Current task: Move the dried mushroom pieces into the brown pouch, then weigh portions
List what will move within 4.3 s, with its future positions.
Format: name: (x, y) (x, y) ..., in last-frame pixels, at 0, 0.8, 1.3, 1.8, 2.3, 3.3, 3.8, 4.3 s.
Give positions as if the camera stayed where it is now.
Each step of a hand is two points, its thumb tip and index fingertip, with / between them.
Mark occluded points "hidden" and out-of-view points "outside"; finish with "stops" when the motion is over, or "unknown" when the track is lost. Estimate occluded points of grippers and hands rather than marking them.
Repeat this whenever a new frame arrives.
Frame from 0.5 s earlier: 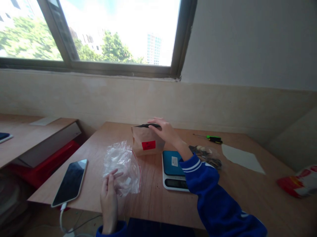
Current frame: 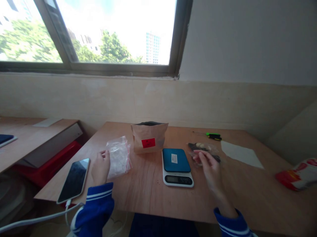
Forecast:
clear zip bag with red seal: (118, 157) (119, 160) (121, 162) stops
clear zip bag of dried mushrooms: (206, 153) (206, 157) (228, 161) (177, 195) (158, 194) (157, 195) (179, 185) (174, 184)
left hand: (107, 152)/(105, 152) (124, 157)/(125, 155) (130, 156)/(128, 149) (168, 186)/(165, 187) (153, 177)/(152, 187) (156, 183)/(152, 196) (160, 187)/(154, 204) unknown
right hand: (199, 153)/(194, 152) (199, 163)/(197, 157) (239, 159)/(234, 154) (185, 168)/(182, 164) (153, 198)/(151, 184) (157, 190)/(152, 195) (195, 172)/(192, 172) (185, 170)/(181, 169)

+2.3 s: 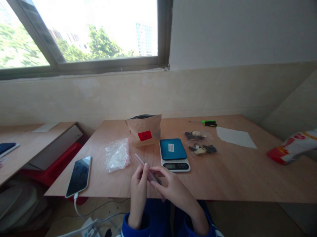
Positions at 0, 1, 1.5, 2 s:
clear zip bag of dried mushrooms: (153, 178) (152, 179) (171, 168) (167, 168)
left hand: (148, 165)/(149, 174) (152, 170)/(150, 181) (156, 173)/(152, 188) unknown
right hand: (150, 183)/(148, 171) (153, 176)/(150, 181) (187, 157)/(186, 157) (178, 156)/(175, 156)

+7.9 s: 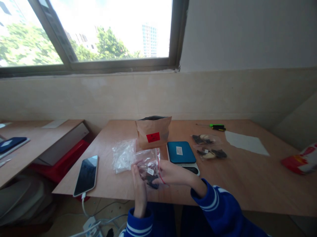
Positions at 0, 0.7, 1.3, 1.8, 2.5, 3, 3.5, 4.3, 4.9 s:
clear zip bag of dried mushrooms: (149, 168) (148, 169) (139, 169) (138, 170) (139, 169) (139, 168) (137, 169) (131, 167) (123, 154)
dark dried mushroom piece: hidden (142, 174) (161, 112) (156, 118) hidden hidden hidden hidden hidden
dark dried mushroom piece: (153, 184) (150, 185) (141, 180) (140, 180) (141, 180) (147, 181) (160, 112) (156, 118) hidden
left hand: (135, 164)/(142, 160) (133, 163)/(142, 159) (122, 170)/(127, 164) (121, 170)/(127, 164) (121, 167)/(128, 162) (125, 168)/(131, 161) (119, 169)/(124, 163) (114, 167)/(118, 160) (116, 144)/(102, 143)
right hand: (153, 184)/(147, 173) (145, 179)/(144, 171) (159, 116)/(160, 110) (159, 119)/(155, 116) (162, 131)/(156, 134) (148, 181)/(145, 180) (162, 114)/(162, 112) (161, 120)/(154, 118) (199, 147)/(193, 146)

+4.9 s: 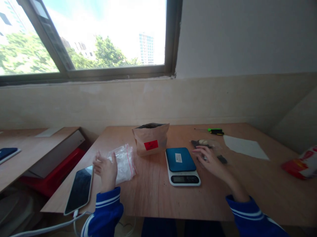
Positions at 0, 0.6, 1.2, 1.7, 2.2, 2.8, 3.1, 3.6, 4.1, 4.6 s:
clear zip bag of dried mushrooms: (214, 159) (216, 164) (197, 183) (186, 181) (183, 187) (206, 185) (213, 187) (190, 187) (186, 186) (162, 173)
golden-brown dried mushroom piece: hidden hidden hidden hidden hidden hidden (200, 183) (192, 185) (184, 187) (176, 157)
cream dried mushroom piece: hidden (212, 164) (197, 183) hidden hidden (184, 169) (193, 173) (170, 171) (168, 173) (152, 165)
dark dried mushroom piece: hidden hidden hidden hidden hidden hidden hidden (175, 197) (171, 198) (158, 186)
left hand: (113, 153)/(98, 152) (128, 162)/(123, 157) (174, 184)/(173, 176) (177, 182)/(176, 181) (177, 184)/(172, 193) (181, 189)/(179, 202) (171, 182)/(177, 188) (170, 182)/(173, 174) (167, 181)/(167, 171) (151, 174)/(154, 170)
right hand: (198, 154)/(193, 152) (209, 165)/(208, 160) (200, 166)/(188, 167) (185, 173)/(182, 173) (176, 186)/(175, 189) (207, 170)/(208, 174) (217, 171)/(217, 176) (196, 174)/(199, 171) (185, 187)/(179, 177) (181, 149)/(182, 148)

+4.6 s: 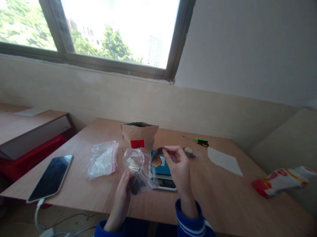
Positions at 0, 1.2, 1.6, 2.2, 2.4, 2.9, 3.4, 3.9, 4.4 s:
clear zip bag of dried mushrooms: (139, 171) (139, 174) (136, 173) (138, 173) (136, 173) (132, 173) stops
cream dried mushroom piece: (134, 163) (133, 169) (131, 165) (137, 169) (139, 176) (150, 127) (142, 126) (141, 127) hidden
dark dried mushroom piece: (135, 185) (131, 189) (131, 187) (133, 189) (132, 189) (128, 186) (126, 186) (128, 185) (128, 184)
left hand: (130, 172)/(135, 169) (128, 173)/(134, 170) (125, 173)/(130, 169) (133, 175)/(132, 170) (129, 174)/(129, 170) (123, 173)/(127, 170) (120, 173)/(125, 171) (124, 172)/(127, 169) (124, 172)/(127, 171)
right hand: (164, 151)/(165, 150) (147, 128)/(142, 127) (154, 143)/(148, 144) (134, 177)/(134, 164) (139, 177)/(140, 168) (151, 127)/(159, 120) (150, 135)/(148, 126) (144, 128)/(143, 127) (144, 127)/(144, 128)

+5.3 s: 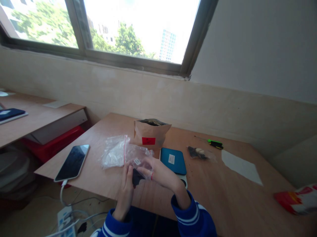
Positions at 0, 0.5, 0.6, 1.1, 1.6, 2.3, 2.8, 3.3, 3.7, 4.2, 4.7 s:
clear zip bag of dried mushrooms: (139, 164) (138, 164) (138, 165) (136, 163) (128, 162) (115, 151) stops
clear zip bag of dried mushrooms: (200, 153) (200, 153) (200, 153) (200, 153) (200, 153) (200, 153) (200, 153) (200, 153) (200, 154) (204, 161) (168, 184)
dark dried mushroom piece: (137, 177) (135, 177) (135, 177) (153, 160) (154, 116) (153, 118) hidden hidden hidden hidden hidden
left hand: (131, 168)/(130, 164) (128, 164)/(132, 159) (129, 164)/(132, 159) (126, 162)/(131, 160) (116, 161)/(123, 159) (101, 150)/(104, 145) (114, 145)/(116, 137) (125, 154)/(123, 147) (121, 151)/(121, 147) (155, 175)/(158, 174) (160, 181)/(158, 184)
right hand: (138, 168)/(135, 168) (134, 178)/(134, 171) (133, 178)/(132, 173) (154, 160)/(152, 155) (154, 117)/(153, 113) (155, 121)/(151, 119) (154, 123)/(151, 125) (189, 146)/(186, 142) (198, 160)/(196, 154) (214, 158)/(213, 159) (183, 169)/(186, 166)

